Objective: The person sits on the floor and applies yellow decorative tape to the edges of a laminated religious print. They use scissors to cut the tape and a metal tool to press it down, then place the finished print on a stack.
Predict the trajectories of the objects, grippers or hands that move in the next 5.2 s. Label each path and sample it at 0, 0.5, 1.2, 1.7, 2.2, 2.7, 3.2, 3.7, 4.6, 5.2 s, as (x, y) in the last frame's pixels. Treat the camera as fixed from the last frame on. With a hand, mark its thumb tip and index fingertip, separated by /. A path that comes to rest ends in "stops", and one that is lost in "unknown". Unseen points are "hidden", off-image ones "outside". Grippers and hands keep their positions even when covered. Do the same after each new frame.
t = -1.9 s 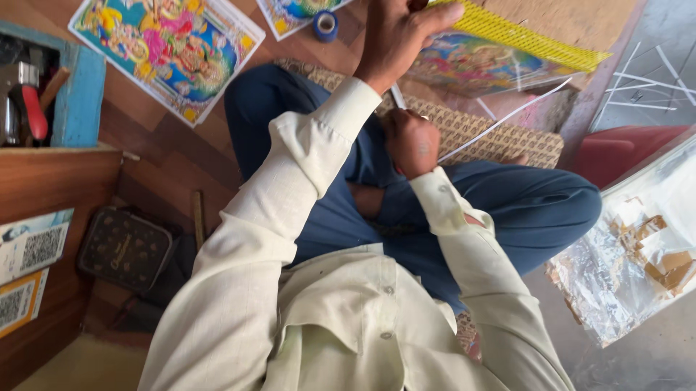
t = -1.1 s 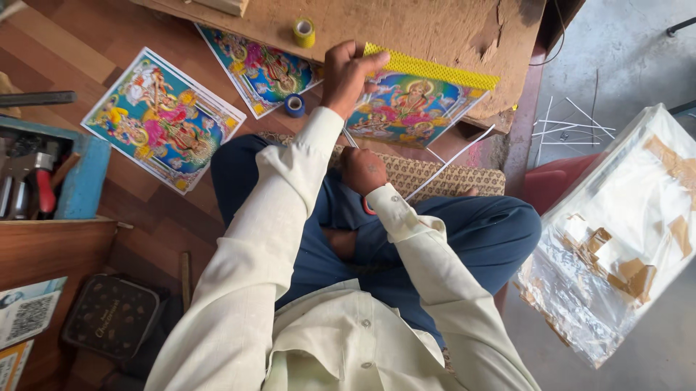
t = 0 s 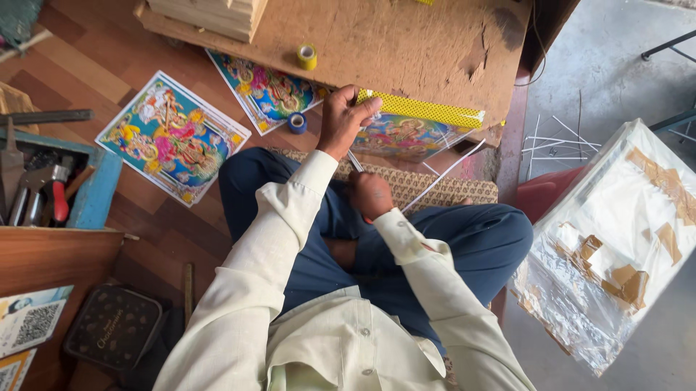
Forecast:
flat metal bar tool: hidden hidden (479, 205) (458, 189) (442, 155) (442, 153) (454, 133) (427, 155) (452, 132) (374, 195)
left hand: (378, 99)/(376, 102) (380, 95)/(377, 100) (380, 92)/(375, 98) (379, 91)/(375, 95) (380, 93)/(378, 98) (381, 91)/(378, 98) (378, 92)/(375, 100) (376, 93)/(372, 103) (375, 100)/(372, 109) (377, 93)/(369, 87)
right hand: (349, 184)/(351, 177) (345, 194)/(346, 181) (527, 178)/(488, 195) (480, 175)/(448, 176) (440, 155)/(450, 141) (438, 155)/(447, 139) (445, 134)/(452, 122) (420, 154)/(425, 142) (443, 128)/(446, 119) (359, 205)/(363, 178)

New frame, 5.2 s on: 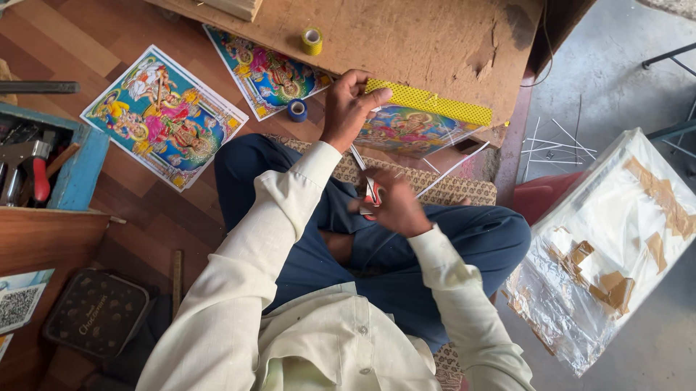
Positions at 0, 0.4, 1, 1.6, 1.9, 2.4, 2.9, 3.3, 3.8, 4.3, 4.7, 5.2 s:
laminated deity print with yellow border: (416, 124) (404, 123) (401, 134) (388, 139) (393, 137) (426, 145) (438, 144) (432, 143) (436, 138) (428, 144) (431, 142) (417, 136)
flat metal bar tool: (372, 191) (387, 212) stops
left hand: (388, 88)/(379, 82) (389, 87)/(380, 100) (381, 87)/(372, 106) (371, 92)/(367, 106) (376, 90)/(374, 95) (400, 120)/(406, 96) (458, 126)/(440, 121) (453, 117)/(432, 106) (449, 103)/(430, 86) (461, 98)/(437, 91) (417, 114)/(424, 115) (388, 107)/(389, 105)
right hand: (360, 203)/(366, 175) (403, 100)/(415, 96) (404, 100)/(410, 108) (394, 119)/(392, 111) (401, 121)/(394, 116) (453, 125)/(488, 96) (487, 124)/(485, 131) (485, 119)/(485, 122) (484, 133)/(496, 122) (459, 133)/(458, 124) (438, 124)/(442, 112) (482, 133)/(481, 125)

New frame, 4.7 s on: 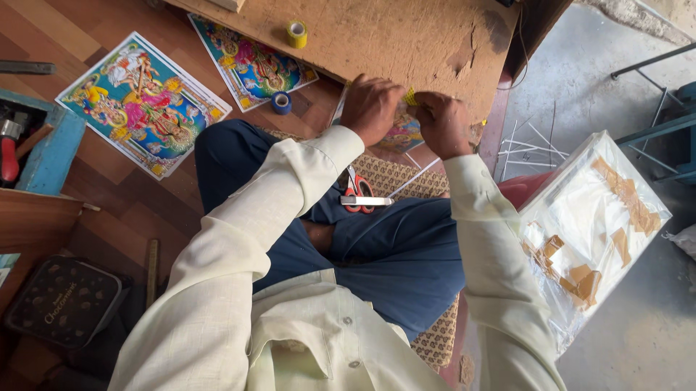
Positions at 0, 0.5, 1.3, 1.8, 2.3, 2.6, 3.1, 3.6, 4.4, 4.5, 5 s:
laminated deity print with yellow border: (405, 126) (391, 121) (411, 126) (426, 126) (423, 126) (424, 129) (419, 127) (418, 127) (392, 123) stops
left hand: (391, 98)/(398, 99) (363, 90)/(364, 88) (407, 112)/(407, 92) (400, 102)/(405, 92) (396, 108)/(406, 95) (395, 109)/(407, 96) (392, 107)/(406, 98) (392, 103)/(407, 97) (406, 97)/(402, 95) (411, 95)/(403, 93) (399, 92)/(390, 90)
right hand: (411, 109)/(415, 97) (453, 119)/(452, 113) (459, 116)/(467, 117) (360, 147)/(376, 139) (358, 154)/(377, 139) (359, 157)/(377, 141) (362, 161)/(375, 140) (365, 162)/(364, 135) (404, 123)/(419, 108) (406, 118)/(426, 98) (409, 117)/(414, 106)

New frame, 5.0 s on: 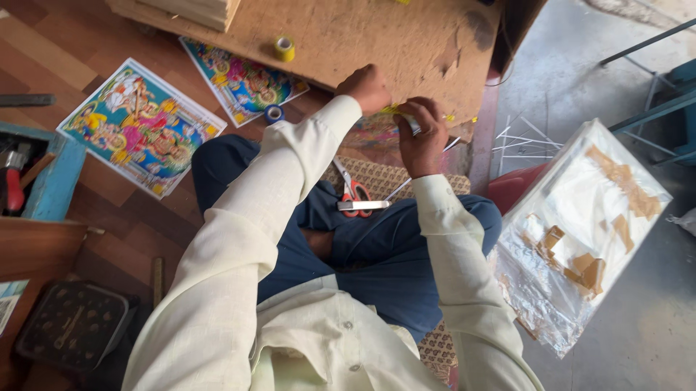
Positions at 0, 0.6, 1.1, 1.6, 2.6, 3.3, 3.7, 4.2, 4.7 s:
laminated deity print with yellow border: (383, 126) (387, 137) (391, 137) (380, 125) (390, 122) (392, 68) (369, 66) (367, 63) (363, 60)
yellow tape roll: (284, 50) (284, 50) (284, 50) (284, 50) (284, 50) (284, 50) (284, 50) (287, 42) (359, 116)
left hand: (387, 94)/(378, 93) (399, 112)/(396, 107) (390, 106)/(389, 103) (353, 103)/(361, 79) (375, 95)/(343, 59) (337, 93)/(341, 95) (316, 89)/(316, 93) (291, 44)/(285, 22) (351, 112)/(355, 102)
right hand: (398, 117)/(401, 107) (394, 125)/(400, 112) (396, 121)/(395, 113) (388, 105)/(395, 102) (428, 121)/(434, 105) (430, 106)/(422, 103) (425, 115)/(415, 114) (419, 113)/(411, 109) (381, 115)/(382, 107)

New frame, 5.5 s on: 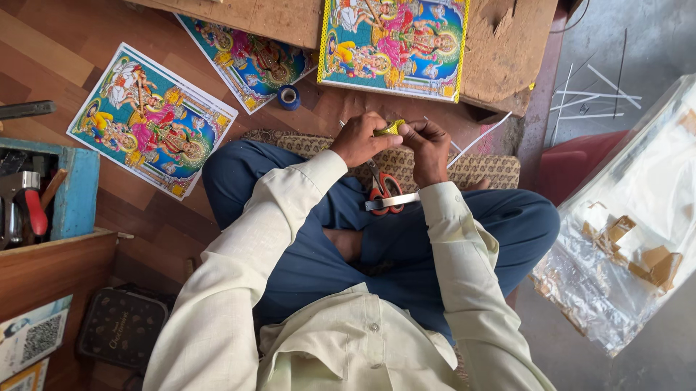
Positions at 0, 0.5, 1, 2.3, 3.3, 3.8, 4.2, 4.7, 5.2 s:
yellow tape roll: (391, 129) hidden hidden hidden hidden (350, 157) (345, 142) hidden hidden
left hand: (399, 141)/(376, 140) (323, 93)/(294, 87) (325, 76)/(319, 68) (332, 75)/(326, 71) (324, 68)/(314, 68) (358, 134)/(355, 117) (348, 115)/(341, 99) (322, 65)/(311, 63) (324, 61)/(315, 62)
right hand: (406, 127)/(407, 128) (457, 104)/(454, 108) (461, 93)/(458, 100) (461, 85)/(464, 87) (456, 83)/(458, 83) (457, 81)/(448, 65) (436, 74)/(455, 67) (443, 73)/(456, 66) (442, 66)/(453, 63)

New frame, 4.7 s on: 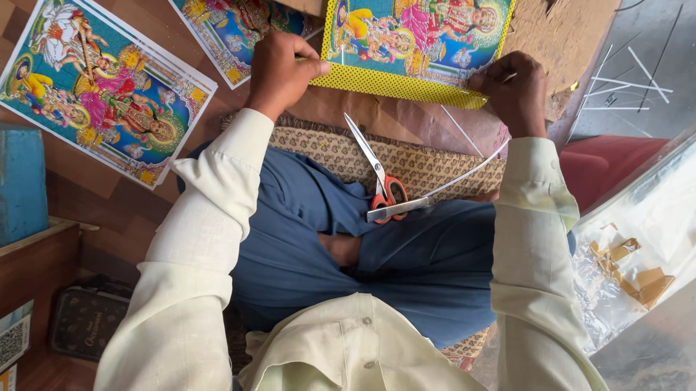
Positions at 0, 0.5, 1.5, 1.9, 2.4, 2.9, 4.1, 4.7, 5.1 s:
orange-handled scissors: (381, 173) (381, 173) (381, 173) (381, 173) (381, 173) (381, 173) (372, 177) (364, 153) (359, 137)
left hand: (327, 66)/(313, 61) (330, 60)/(318, 60) (327, 65)/(320, 64) (326, 66)/(319, 65) (324, 68)/(321, 66) (331, 76)/(329, 76) (349, 86)/(350, 80) (342, 86)/(340, 90) (341, 85)/(341, 88)
right hand: (474, 83)/(490, 76) (475, 79)/(489, 76) (518, 81)/(505, 90) (482, 92)/(488, 92) (490, 93)/(491, 91) (460, 85)/(503, 94) (371, 215)/(377, 184) (350, 188)/(343, 176) (336, 172)/(336, 153)

